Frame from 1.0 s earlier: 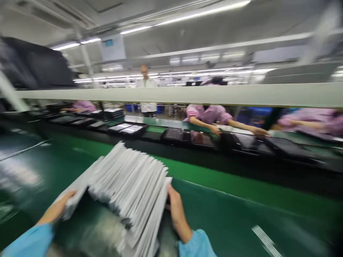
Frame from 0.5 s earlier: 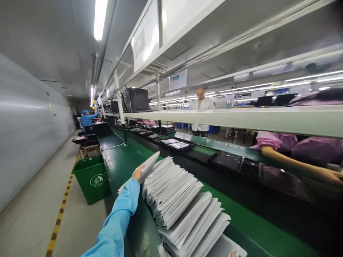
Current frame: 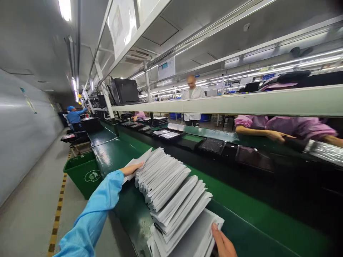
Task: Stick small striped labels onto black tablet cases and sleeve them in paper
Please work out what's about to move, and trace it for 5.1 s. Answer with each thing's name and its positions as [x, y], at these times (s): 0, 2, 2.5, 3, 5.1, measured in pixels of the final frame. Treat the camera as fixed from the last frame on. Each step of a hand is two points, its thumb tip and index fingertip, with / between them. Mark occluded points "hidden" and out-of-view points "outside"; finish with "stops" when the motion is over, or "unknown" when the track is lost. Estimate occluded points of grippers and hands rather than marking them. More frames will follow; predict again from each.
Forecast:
small bunch of white paper sleeves: [137, 163] hidden [144, 177] stops
white paper sleeve: [197, 236] hidden outside outside hidden

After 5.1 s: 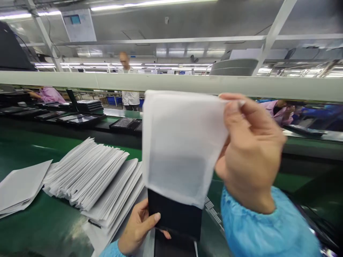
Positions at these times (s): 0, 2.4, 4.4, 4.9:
black tablet case: [175, 207] [185, 238] hidden hidden
white paper sleeve: [181, 146] [162, 229] hidden hidden
white paper sleeve: hidden [191, 180] [166, 216] [166, 216]
black tablet case: hidden [184, 183] [194, 210] [194, 210]
left hand: [161, 213]/[165, 207] [146, 211]/[147, 194] unknown
right hand: [233, 106]/[219, 99] [221, 153]/[203, 143] [208, 197]/[201, 194] unknown

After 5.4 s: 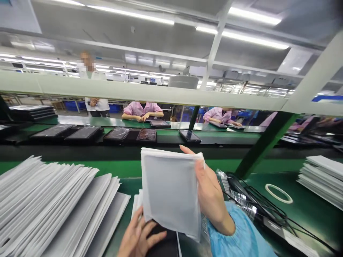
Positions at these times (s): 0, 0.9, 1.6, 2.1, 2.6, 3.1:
white paper sleeve: [171, 191] [169, 220] [133, 230] [133, 230] hidden hidden
black tablet case: [170, 198] hidden [157, 221] [156, 225] stops
white paper sleeve: hidden hidden hidden [107, 226] [120, 205] [135, 185]
right hand: [199, 156]/[182, 147] [183, 178]/[181, 184] [175, 188]/[173, 188] [173, 191]/[170, 191] [138, 179]/[131, 180] [154, 149]/[149, 167]

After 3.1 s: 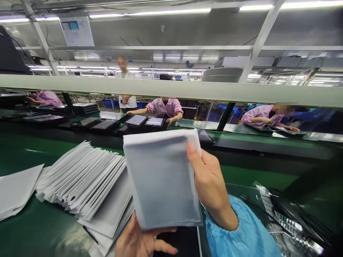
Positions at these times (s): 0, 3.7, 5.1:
black tablet case: hidden [150, 207] [182, 212]
white paper sleeve: hidden [183, 213] [181, 206]
left hand: [137, 213]/[164, 215] [156, 174]/[161, 167] [170, 217]/[173, 230]
right hand: [187, 146]/[179, 164] [195, 187]/[193, 192] [174, 172]/[172, 164]

